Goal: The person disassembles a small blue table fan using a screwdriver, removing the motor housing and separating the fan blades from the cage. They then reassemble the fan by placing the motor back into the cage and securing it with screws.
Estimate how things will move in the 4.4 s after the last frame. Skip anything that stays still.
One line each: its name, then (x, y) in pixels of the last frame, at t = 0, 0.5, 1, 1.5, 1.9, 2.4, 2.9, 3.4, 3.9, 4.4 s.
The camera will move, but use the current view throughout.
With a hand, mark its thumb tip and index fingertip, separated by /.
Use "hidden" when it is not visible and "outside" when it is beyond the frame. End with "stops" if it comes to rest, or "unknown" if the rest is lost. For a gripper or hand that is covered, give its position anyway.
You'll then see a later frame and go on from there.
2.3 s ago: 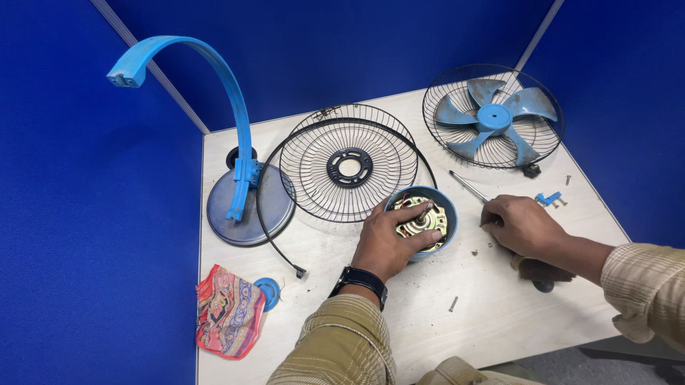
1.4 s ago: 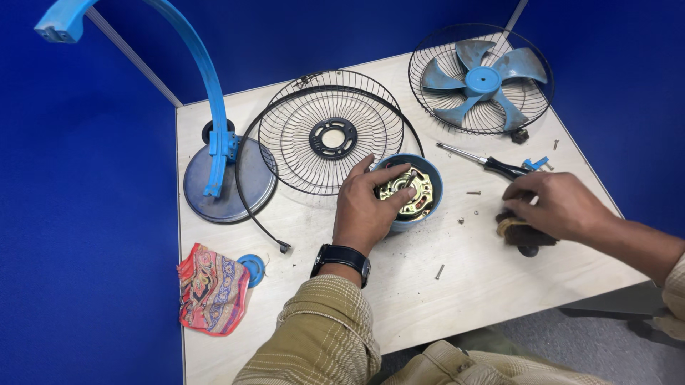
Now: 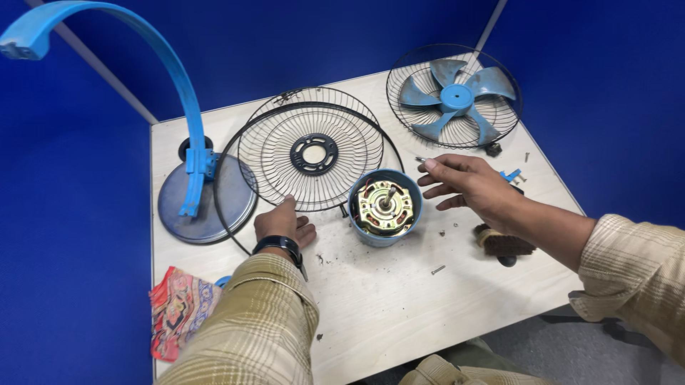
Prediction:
black wire fan grille with center ring: (314, 153) (329, 117) (345, 109) (388, 186) (391, 201) (392, 199) (394, 201) (396, 201) (396, 202) (392, 198)
left hand: (291, 202)/(295, 211) (285, 132)/(295, 147) (288, 133)/(298, 165) (294, 173)/(303, 186) (313, 200)/(318, 220) (318, 207)/(321, 219) (319, 214)/(323, 226) (321, 215)/(302, 216) (359, 212)/(309, 144) (340, 200)/(296, 132)
right hand: (430, 164)/(422, 173) (445, 112)/(430, 128) (441, 109)/(432, 91) (495, 185)/(479, 137) (477, 185)/(460, 145) (478, 187)/(463, 148) (477, 182)/(463, 146) (477, 179)/(463, 147) (477, 180)/(467, 148) (473, 189)/(469, 142)

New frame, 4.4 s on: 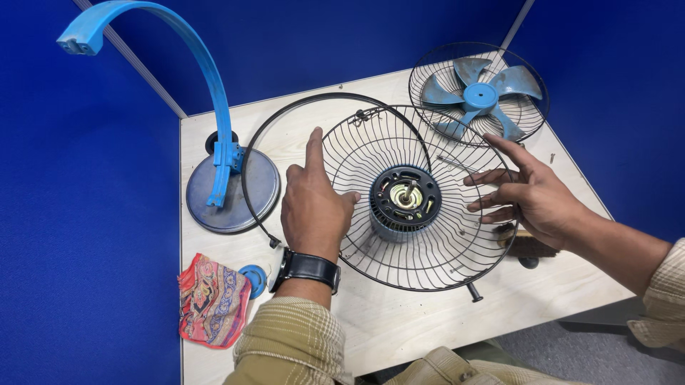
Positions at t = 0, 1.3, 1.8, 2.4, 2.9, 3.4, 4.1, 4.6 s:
left hand: (356, 198)/(313, 128) (357, 200)/(321, 137) (410, 221)/(387, 164) (419, 226)/(393, 174) (417, 226)/(391, 173) (406, 223)/(397, 170) (411, 227)/(404, 177) (414, 225)/(404, 176)
right hand: (495, 189)/(490, 140) (497, 192)/(493, 133) (497, 189)/(490, 132) (498, 187)/(494, 134) (505, 160)/(497, 138) (516, 169)/(501, 170) (461, 267)/(453, 255) (475, 277)/(465, 255)

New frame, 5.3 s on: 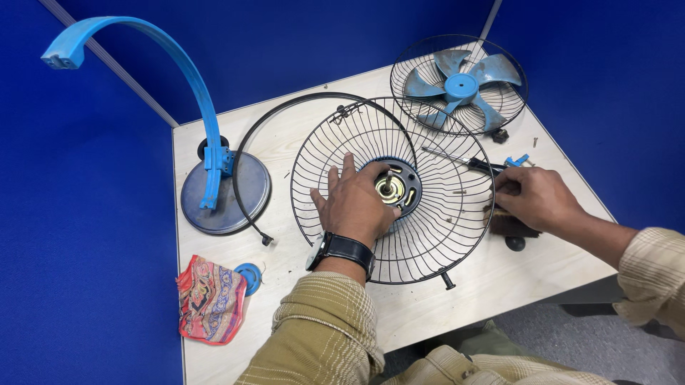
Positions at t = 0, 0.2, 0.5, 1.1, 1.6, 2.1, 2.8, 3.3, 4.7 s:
thin metal screw: (458, 191) (458, 191) (458, 191) (459, 192) hidden hidden hidden (488, 196) (490, 192)
right hand: (498, 199)/(499, 189) (484, 200)/(483, 189) (469, 199)/(471, 185) (480, 193)/(484, 182) (478, 169)/(469, 170) (497, 164)/(489, 169) (506, 192)/(508, 186) (491, 197)/(502, 186) (502, 197)/(507, 196)

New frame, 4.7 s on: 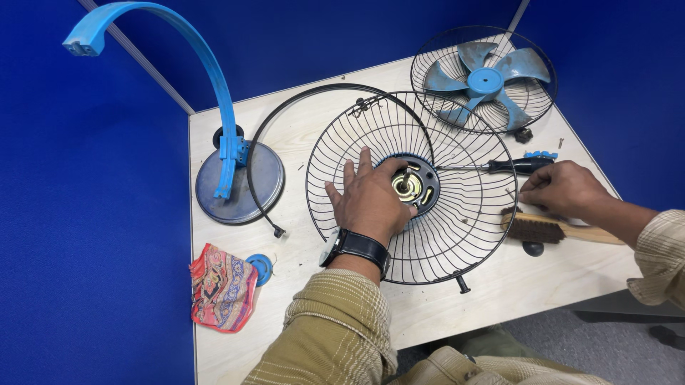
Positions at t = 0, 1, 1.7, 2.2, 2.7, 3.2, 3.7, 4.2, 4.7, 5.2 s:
small metal screw: (561, 142) (561, 142) (554, 130) (474, 124) (423, 202) (416, 208) (419, 206) (424, 193) (415, 217) (432, 170)
left hand: (418, 217)/(406, 166) (418, 216)/(405, 166) (416, 219)/(404, 167) (419, 219)/(407, 167) (424, 223)/(410, 168) (422, 224)/(409, 167) (424, 226)/(410, 168) (422, 224)/(409, 167) (423, 223)/(393, 158) (420, 230)/(393, 164)
right hand: (522, 200)/(527, 198) (565, 147)/(572, 145) (559, 138)/(565, 138) (490, 127)/(480, 121) (430, 205)/(431, 197) (427, 210)/(420, 201) (426, 211)/(430, 199) (434, 202)/(431, 187) (427, 224)/(420, 212) (438, 174)/(437, 172)

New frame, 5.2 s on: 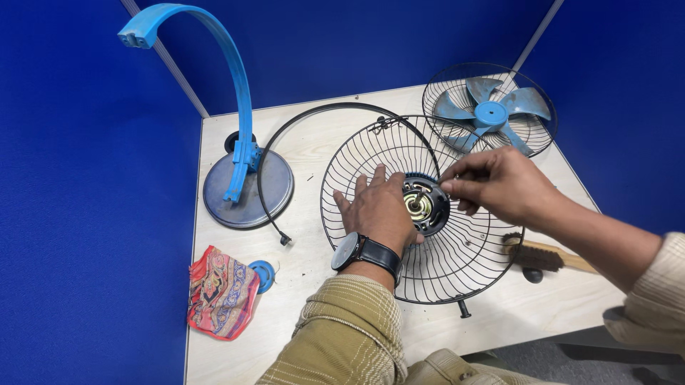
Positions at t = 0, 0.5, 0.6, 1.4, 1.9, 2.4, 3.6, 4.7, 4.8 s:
small metal screw: (440, 185) (412, 180) (411, 181) (405, 180) hidden hidden (428, 169) (407, 181) (406, 182)
left hand: (423, 243)/(400, 178) (422, 242)/(401, 177) (422, 242)/(402, 177) (425, 239)/(389, 166) (424, 240)/(391, 171) (424, 240)/(393, 173) (421, 244)/(394, 173) (426, 233)/(398, 178) (420, 212)/(402, 179)
right hand: (444, 190)/(442, 188) (419, 185)/(416, 180) (417, 186)/(416, 182) (411, 181)/(408, 174) (426, 185)/(420, 181) (417, 185)/(410, 170) (430, 164)/(428, 168) (416, 187)/(415, 179) (417, 189)/(415, 181)

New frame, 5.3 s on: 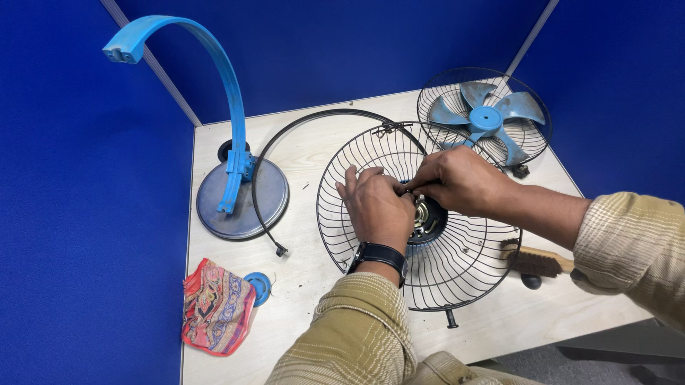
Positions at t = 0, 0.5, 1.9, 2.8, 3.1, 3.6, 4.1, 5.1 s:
black-handled screwdriver: hidden (496, 197) (566, 89) (465, 144) (458, 141) (438, 136) (432, 136) (429, 135)
right hand: (420, 193)/(409, 187) (496, 138)/(495, 135) (591, 95)/(622, 84) (475, 130)/(496, 115) (463, 130)/(484, 101) (441, 125)/(443, 89) (417, 126)/(420, 83) (418, 129)/(415, 92)

